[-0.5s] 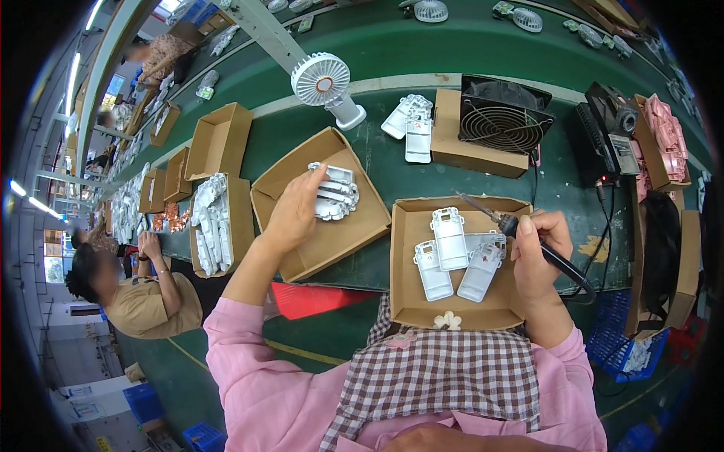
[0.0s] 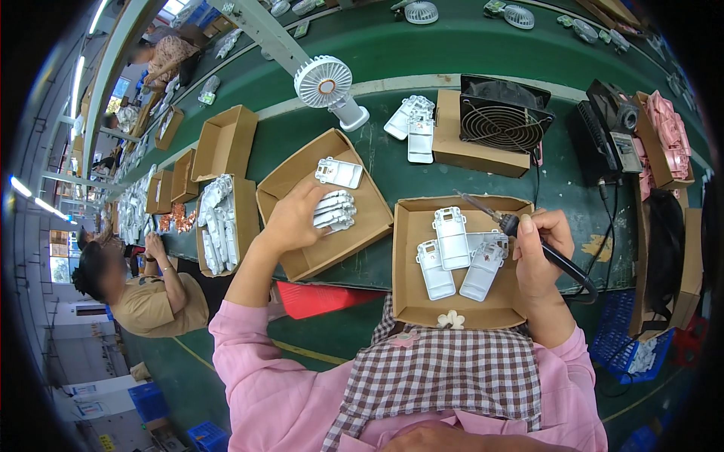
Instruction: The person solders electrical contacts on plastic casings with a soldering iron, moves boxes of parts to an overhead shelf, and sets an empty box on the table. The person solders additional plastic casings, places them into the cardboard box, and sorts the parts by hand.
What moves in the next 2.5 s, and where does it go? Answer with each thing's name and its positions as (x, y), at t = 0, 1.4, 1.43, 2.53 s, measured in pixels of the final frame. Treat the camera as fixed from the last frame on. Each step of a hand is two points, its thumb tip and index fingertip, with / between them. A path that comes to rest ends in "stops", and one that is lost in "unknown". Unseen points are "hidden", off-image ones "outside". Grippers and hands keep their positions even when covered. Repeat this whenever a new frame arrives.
stack of white plastic casings: (334, 207) (347, 205) (343, 203) (317, 195)
left hand: (321, 226)/(329, 190) (344, 229)/(329, 197) (340, 228)/(327, 197) (321, 218)/(302, 180)

